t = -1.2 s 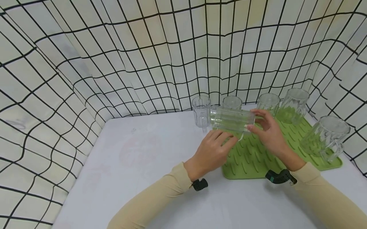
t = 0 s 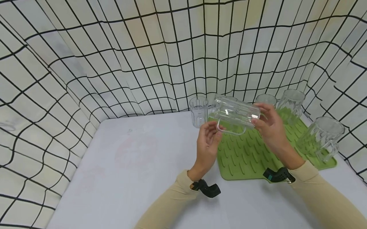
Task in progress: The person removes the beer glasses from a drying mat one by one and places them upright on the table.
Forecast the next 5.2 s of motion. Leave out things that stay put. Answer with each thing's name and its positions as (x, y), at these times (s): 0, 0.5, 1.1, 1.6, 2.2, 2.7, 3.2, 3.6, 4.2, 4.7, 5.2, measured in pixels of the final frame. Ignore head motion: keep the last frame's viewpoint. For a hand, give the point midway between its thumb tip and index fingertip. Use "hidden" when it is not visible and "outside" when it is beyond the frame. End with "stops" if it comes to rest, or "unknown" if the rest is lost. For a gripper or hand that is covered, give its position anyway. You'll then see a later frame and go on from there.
clear glass beer mug: (236, 113) (236, 113) (234, 111) (231, 111) (229, 110) (223, 107) (212, 102) (201, 100) (187, 101) (179, 101) (174, 104)
left hand: (212, 127) (219, 130) (213, 127) (211, 127) (209, 126) (205, 123) (197, 118) (191, 117) (178, 115) (171, 114) (167, 117)
right hand: (245, 113) (245, 114) (243, 115) (240, 113) (248, 108) (270, 105) (304, 105) (326, 109) (341, 121) (333, 138) (319, 147)

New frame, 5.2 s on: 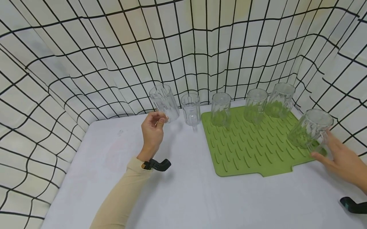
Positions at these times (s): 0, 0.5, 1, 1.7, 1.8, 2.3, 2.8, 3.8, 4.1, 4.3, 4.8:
clear glass beer mug: (165, 103) (166, 108) (168, 111) (171, 111) stops
left hand: (158, 116) (160, 120) (163, 121) (166, 124) (166, 124) (163, 121) (151, 114) (200, 112) (215, 116) (229, 121) (258, 133)
right hand: (309, 140) (303, 147) stops

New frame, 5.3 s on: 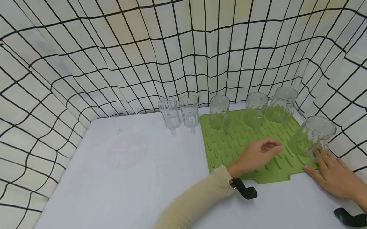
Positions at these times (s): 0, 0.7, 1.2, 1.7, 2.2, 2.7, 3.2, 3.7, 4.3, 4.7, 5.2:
left hand: (273, 147) (290, 155) (301, 157) (307, 160) (310, 163) (306, 159) (311, 157) (313, 156) (306, 157) (301, 155) (292, 155)

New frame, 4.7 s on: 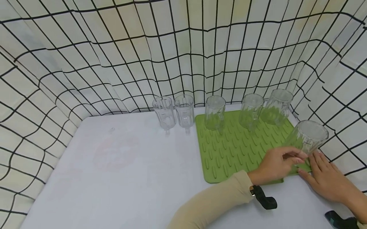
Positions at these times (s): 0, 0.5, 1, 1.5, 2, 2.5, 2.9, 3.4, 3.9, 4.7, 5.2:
clear glass beer mug: (306, 140) (299, 139) (282, 134) (272, 135) (260, 134) (249, 132) (236, 129) (226, 129) (223, 133) (221, 134) (220, 131)
left hand: (295, 158) (287, 158) (271, 153) (259, 153) (249, 153) (237, 152) (225, 149) (216, 151) (212, 153) (209, 156) (211, 149)
right hand: (297, 159) (297, 159) (297, 158) (288, 146) (281, 136) (276, 125) (264, 123) (245, 125) (236, 129) (229, 133) (228, 130)

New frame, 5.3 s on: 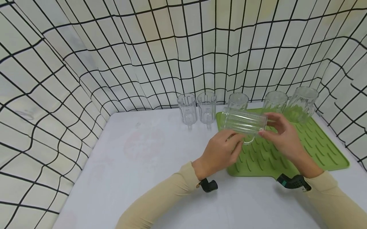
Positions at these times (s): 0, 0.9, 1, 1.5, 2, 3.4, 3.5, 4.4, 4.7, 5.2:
clear glass beer mug: (245, 123) (248, 111) (247, 110) (243, 112) (241, 111) (222, 102) (217, 101) (180, 89) (171, 89) (158, 93)
left hand: (235, 139) (218, 123) (219, 123) (218, 121) (216, 121) (211, 123) (208, 122) (175, 110) (166, 110) (155, 110)
right hand: (253, 124) (259, 113) (258, 113) (253, 115) (251, 117) (269, 120) (273, 120) (298, 136) (298, 144) (298, 150)

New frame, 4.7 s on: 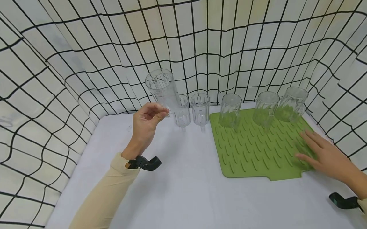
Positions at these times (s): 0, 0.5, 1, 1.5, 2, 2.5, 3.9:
clear glass beer mug: (163, 91) (150, 95) (150, 102) (154, 107) (160, 111) (162, 111) (164, 112)
left hand: (159, 113) (148, 113) (146, 116) (150, 119) (154, 122) (156, 123) (143, 111)
right hand: (290, 143) (290, 149) (292, 153) stops

